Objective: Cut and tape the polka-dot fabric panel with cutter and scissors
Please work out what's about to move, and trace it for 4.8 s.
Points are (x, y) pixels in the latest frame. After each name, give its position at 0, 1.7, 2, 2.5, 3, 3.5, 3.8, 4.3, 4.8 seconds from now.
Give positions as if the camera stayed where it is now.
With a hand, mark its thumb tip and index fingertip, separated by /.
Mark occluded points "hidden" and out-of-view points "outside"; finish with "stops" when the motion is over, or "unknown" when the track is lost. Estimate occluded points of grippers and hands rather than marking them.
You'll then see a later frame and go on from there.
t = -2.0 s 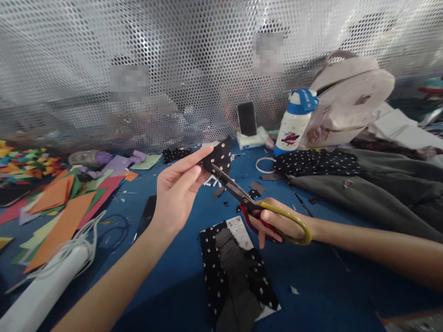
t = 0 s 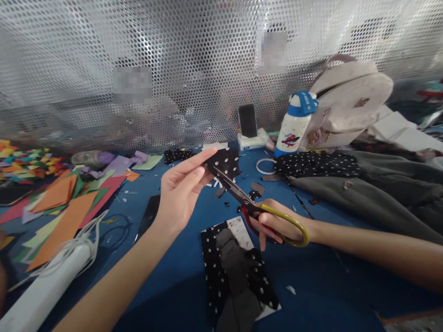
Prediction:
small black polka-dot fabric piece: (224, 163) (228, 163) (227, 163) (230, 166) (224, 164) (231, 172) (229, 169) stops
left hand: (207, 168)/(213, 150) (205, 169)/(217, 148) (202, 169)/(215, 152) (212, 170)/(226, 157) (222, 176)/(218, 152) (232, 185)/(226, 158) (230, 186)/(224, 156) (230, 184)/(221, 148) (227, 182)/(221, 153)
right hand: (259, 218)/(272, 235) (257, 216)/(270, 234) (269, 219)/(272, 235) (275, 222)/(268, 234) (265, 222)/(262, 229) (262, 219)/(258, 227) (260, 219)/(257, 226) (261, 217)/(262, 229) (259, 219)/(258, 226)

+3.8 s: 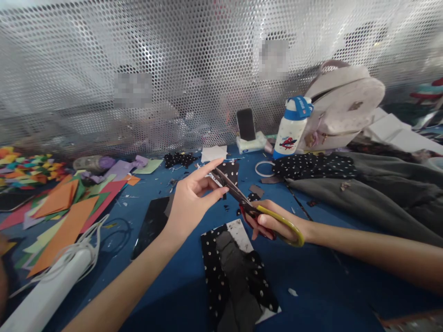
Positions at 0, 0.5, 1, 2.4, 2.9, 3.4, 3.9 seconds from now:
small black polka-dot fabric piece: (228, 172) (226, 168) (226, 171) (225, 168) (223, 167) stops
left hand: (229, 189)/(222, 160) (228, 187)/(220, 153) (226, 185)/(219, 157) (232, 190)/(217, 154) (232, 189)/(213, 155) stops
right hand: (259, 221)/(257, 228) (259, 219)/(261, 231) (257, 221)/(258, 229) (250, 219)/(262, 233) (248, 220)/(260, 237) stops

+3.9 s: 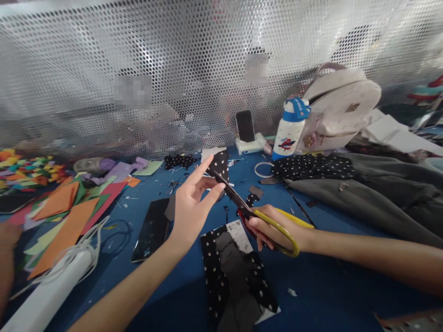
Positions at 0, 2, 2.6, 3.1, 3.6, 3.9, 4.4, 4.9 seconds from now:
left hand: (225, 182)/(212, 156) (232, 191)/(214, 158) (230, 190)/(217, 158) (231, 194)/(219, 157) stops

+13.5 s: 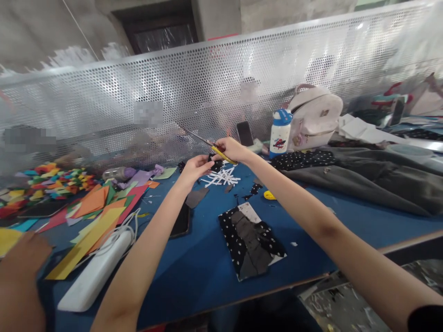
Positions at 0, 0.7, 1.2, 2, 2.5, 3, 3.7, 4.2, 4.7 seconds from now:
scissors with yellow and red handles: (212, 147) (211, 149) (212, 153) (213, 146) (222, 155) (218, 161) (218, 160) (219, 155) (216, 158)
small black polka-dot fabric piece: (217, 162) (214, 166) (210, 165) (204, 168) (199, 165) (202, 168) (200, 169) (199, 171) (198, 173)
left hand: (210, 159)/(211, 158) (207, 159)/(210, 159) (199, 156)/(201, 156) (201, 157)/(202, 157) (190, 153)/(192, 152) (193, 155)/(195, 155) (192, 156)/(195, 156) unknown
right hand: (211, 161)/(218, 154) (214, 165)/(214, 158) (215, 168)/(216, 160) (207, 156)/(214, 155) (215, 162)/(227, 159) (212, 169)/(225, 165) (212, 169)/(226, 164) (214, 163)/(225, 157) (215, 164)/(225, 159)

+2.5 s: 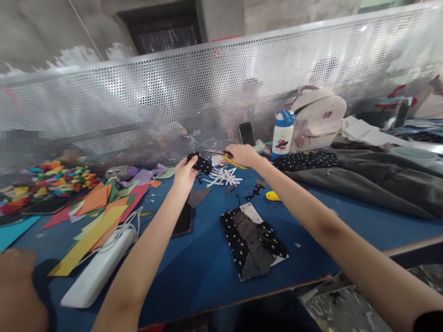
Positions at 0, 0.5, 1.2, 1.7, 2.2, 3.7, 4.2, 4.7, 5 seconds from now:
small black polka-dot fabric piece: (201, 164) (204, 167) (203, 169) (202, 171) (200, 173) (206, 165) (209, 165) (212, 172) (199, 170)
right hand: (218, 162)/(230, 159) (215, 168)/(227, 164) (214, 169)/(229, 164) (216, 163)/(227, 157) (218, 164)/(227, 159) (211, 167)/(211, 166) unknown

